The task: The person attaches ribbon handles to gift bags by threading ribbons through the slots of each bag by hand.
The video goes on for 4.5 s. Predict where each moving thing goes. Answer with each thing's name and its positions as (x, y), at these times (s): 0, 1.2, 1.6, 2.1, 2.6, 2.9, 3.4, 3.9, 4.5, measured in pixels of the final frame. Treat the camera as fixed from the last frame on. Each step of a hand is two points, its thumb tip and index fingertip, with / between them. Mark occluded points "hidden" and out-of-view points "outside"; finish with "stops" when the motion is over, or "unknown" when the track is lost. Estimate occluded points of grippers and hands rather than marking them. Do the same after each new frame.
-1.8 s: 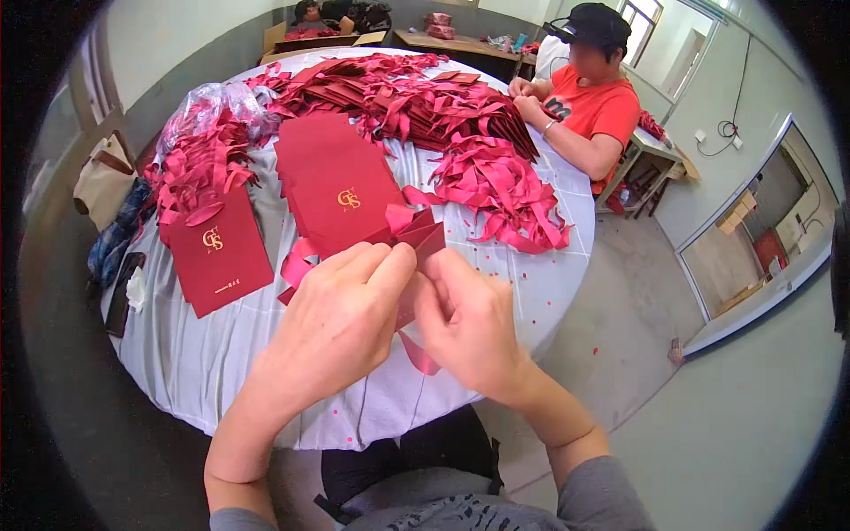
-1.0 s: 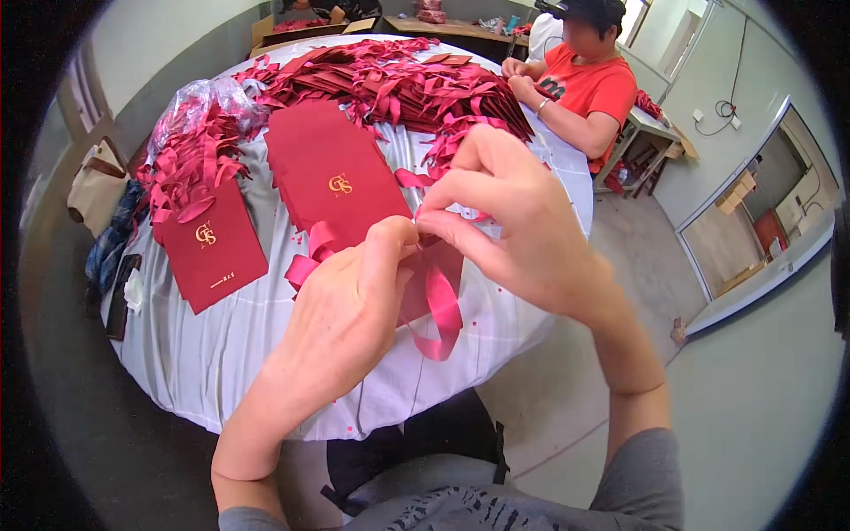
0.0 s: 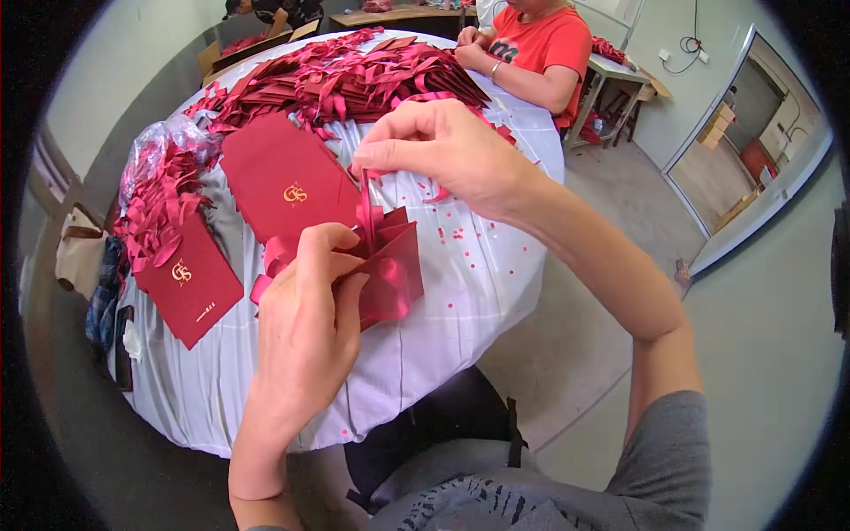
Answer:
red paper gift bag: (375, 281) (393, 281) (397, 281) (359, 287) (345, 311) (342, 313) (275, 354) (317, 361) (369, 352)
pink satin ribbon: (375, 246) (373, 212) (385, 216) (343, 260) (329, 275) (328, 275) (255, 321) (288, 327) (333, 307)
left hand: (346, 278)/(345, 242) (373, 278)/(364, 271) (378, 280)/(367, 277) (262, 270)/(259, 265) (289, 279)/(301, 272) (280, 251)/(285, 248) (147, 243)/(185, 234) (196, 279)/(227, 282) (273, 256)/(264, 247)
right hand: (357, 168)/(355, 178) (369, 174)/(375, 193) (412, 209)/(413, 229) (381, 192)/(371, 215) (351, 206)/(346, 225) (344, 214)/(341, 222) (283, 264)/(283, 270) (293, 234)/(287, 242) (358, 219)/(372, 225)

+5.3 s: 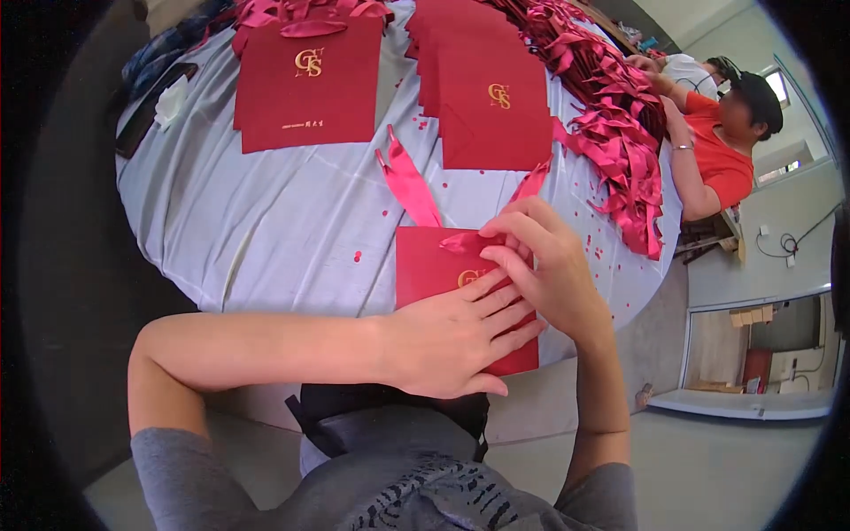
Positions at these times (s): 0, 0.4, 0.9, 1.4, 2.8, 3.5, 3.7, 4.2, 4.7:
red paper gift bag: (462, 292) (464, 290) (462, 291) (467, 294) (459, 287) (325, 68) (304, 93) (320, 93) (312, 78)
pink satin ribbon: (462, 243) (463, 247) (453, 247) (453, 247) (454, 245) (344, 5) (306, 33) stops
left hand: (507, 388)/(539, 321) (509, 391)/(534, 324) (510, 392)/(542, 320) (511, 395)/(545, 324) (503, 393)/(542, 325) (425, 279)/(481, 200) (322, 259)/(335, 189) (304, 252)/(295, 198) (311, 254)/(298, 201)
right hand: (493, 247)/(496, 235) (485, 249)/(496, 244) (437, 217)/(449, 212) (416, 199)/(430, 200) (472, 239)/(476, 215) (358, 8)/outside (336, 19)/outside (391, 151)/(425, 108) (372, 143)/(412, 94)

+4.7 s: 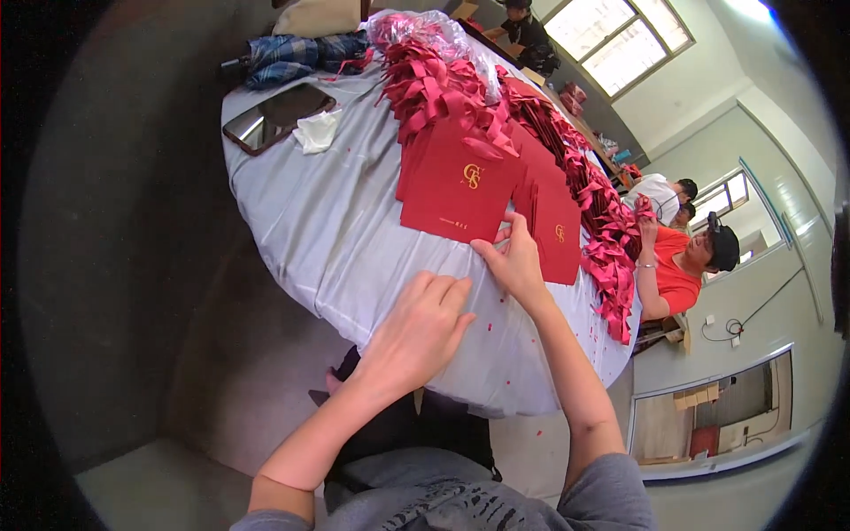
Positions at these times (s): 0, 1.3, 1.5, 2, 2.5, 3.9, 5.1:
red paper gift bag: (462, 183) (479, 196) stops
red paper gift bag: (558, 235) (574, 254) (582, 291) (604, 312) (616, 311) (612, 300) (584, 290)
pink satin ribbon: hidden hidden hidden hidden hidden (573, 267) (606, 296)
left hand: (466, 320)/(467, 281) (540, 244)/(551, 191) (543, 272)/(577, 227) (558, 295)/(599, 274) (583, 306)/(610, 299) (574, 290)/(586, 281) (562, 261)/(574, 247)
right hand: (474, 244)/(505, 214) (573, 289)/(583, 272) (579, 309)/(599, 282) (601, 307)/(621, 278) (595, 315)/(612, 305) (570, 271)/(578, 271) (608, 267)/(593, 263)

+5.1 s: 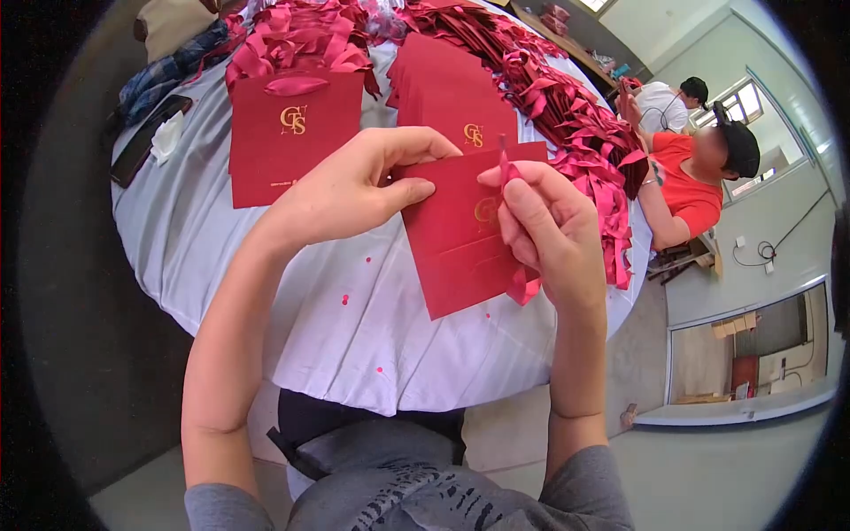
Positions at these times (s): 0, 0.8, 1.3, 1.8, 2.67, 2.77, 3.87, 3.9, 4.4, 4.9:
red paper gift bag: (471, 228) (469, 224) (472, 214) (483, 209) (485, 238) (481, 242) (523, 265) (509, 264) (484, 245) (471, 263)
pink satin ribbon: (518, 232) (511, 223) (491, 231) (488, 246) (521, 249) (517, 250) (524, 308) (512, 305) (509, 279) (504, 300)
left hand: (429, 189)/(456, 162) (434, 202)/(458, 166) (433, 204)/(454, 172) (432, 219)/(475, 188) (484, 250)/(503, 204) (475, 250)/(500, 204) (500, 259)/(530, 218) (491, 260)/(519, 217) (479, 247)/(499, 204) (462, 243)/(491, 214)
right hand: (509, 182)/(485, 180) (475, 204)/(483, 218) (454, 214)/(468, 222) (456, 224)/(467, 235) (496, 218)/(503, 247) (492, 222)/(497, 242) (529, 228)/(537, 226) (522, 227)/(530, 224) (496, 213)/(495, 216) (481, 209)/(473, 203)

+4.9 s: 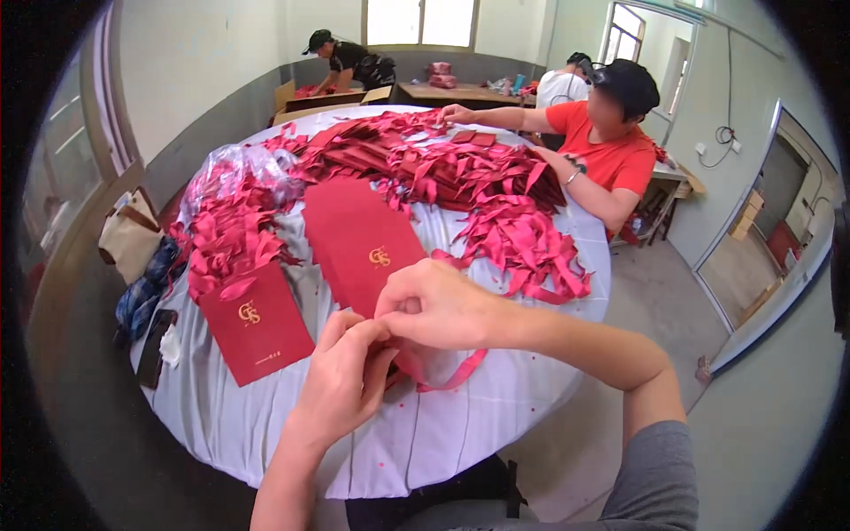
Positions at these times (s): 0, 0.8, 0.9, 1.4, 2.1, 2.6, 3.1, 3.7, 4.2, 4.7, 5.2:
red paper gift bag: (396, 365) (402, 364) (412, 364) (443, 329) (403, 328) (415, 338) (423, 330) (431, 334) (419, 330) (419, 331) (386, 336)
pink satin ribbon: (445, 377) (445, 376) (453, 377) (452, 349) (422, 351) (422, 350) (440, 352) (455, 358) (476, 348) (452, 354) (404, 360)
left hand: (389, 352)/(387, 327) (387, 353)/(382, 338) (395, 353)/(391, 338) (415, 354)/(419, 330) (395, 345)/(394, 328) (399, 349)/(395, 334) (398, 326)/(389, 322) (401, 312)/(413, 288) (387, 313)/(398, 301) (407, 314)/(411, 305) (377, 303)/(380, 291)
right hand: (388, 322)/(386, 318) (384, 324)/(384, 322) (393, 323)/(392, 322) (389, 262)/(388, 265) (408, 290)/(405, 284) (434, 365)/(447, 355) (535, 368)/(531, 366) (536, 364)/(531, 354) (551, 341)/(550, 321) (546, 295)/(520, 265) (430, 311)/(421, 295)

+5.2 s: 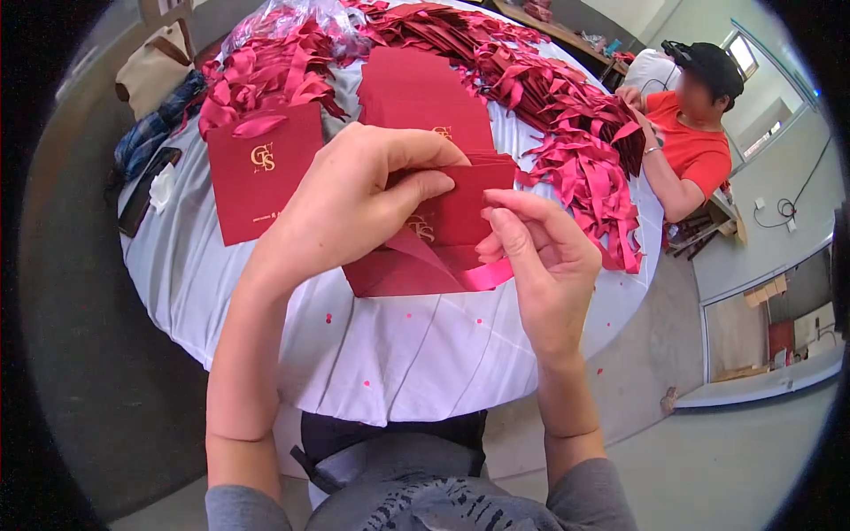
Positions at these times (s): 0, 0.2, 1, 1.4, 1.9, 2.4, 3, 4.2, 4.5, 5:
red paper gift bag: (432, 228) (428, 231) (440, 235) (449, 231) (469, 233) (485, 255) (485, 260) (503, 259) (500, 261) (496, 260)
pink satin ribbon: (445, 265) (441, 269) (458, 283) (460, 284) (482, 274) (514, 277) (492, 270) (516, 174) (508, 168) (519, 190)
left hand: (436, 183)/(444, 170) (439, 177)/(449, 166) (443, 192)/(454, 179) (448, 205)/(462, 183) (458, 215)/(480, 189) (470, 237)/(486, 201) (471, 239)/(488, 212) (486, 245)/(492, 234) (485, 243)/(488, 235) (491, 236)/(489, 225)
right hand: (501, 216)/(495, 192) (493, 209)/(503, 193) (475, 215)/(494, 222) (478, 219)/(499, 224) (491, 215)/(506, 208) (502, 213)/(503, 215) (486, 202)/(483, 203) (521, 137)/(495, 157) (494, 203)/(479, 198) (504, 189)/(486, 188)

